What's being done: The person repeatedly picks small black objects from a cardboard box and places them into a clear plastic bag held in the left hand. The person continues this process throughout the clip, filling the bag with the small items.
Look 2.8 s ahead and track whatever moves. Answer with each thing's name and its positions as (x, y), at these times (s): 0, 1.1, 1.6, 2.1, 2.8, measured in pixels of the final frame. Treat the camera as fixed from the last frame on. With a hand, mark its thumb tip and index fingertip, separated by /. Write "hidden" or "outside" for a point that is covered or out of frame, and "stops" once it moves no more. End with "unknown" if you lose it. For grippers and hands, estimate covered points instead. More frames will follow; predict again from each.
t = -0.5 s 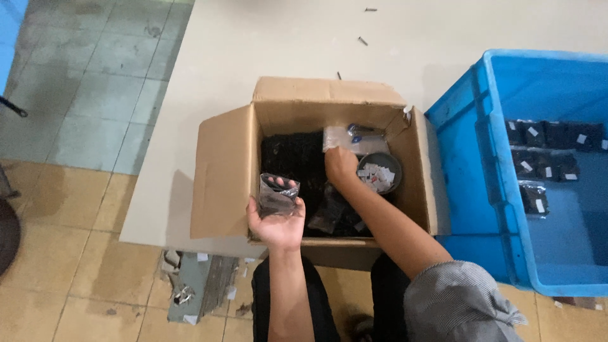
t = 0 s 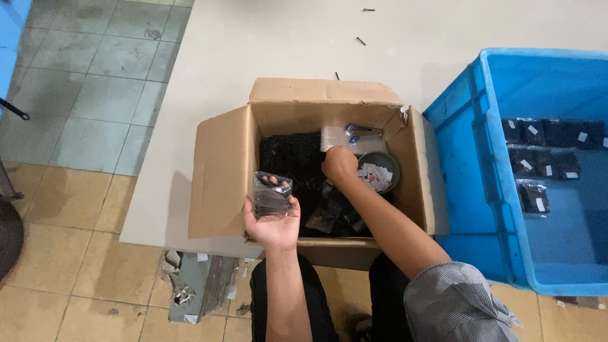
right hand: (329, 163)/(336, 162) (332, 159)/(330, 165) stops

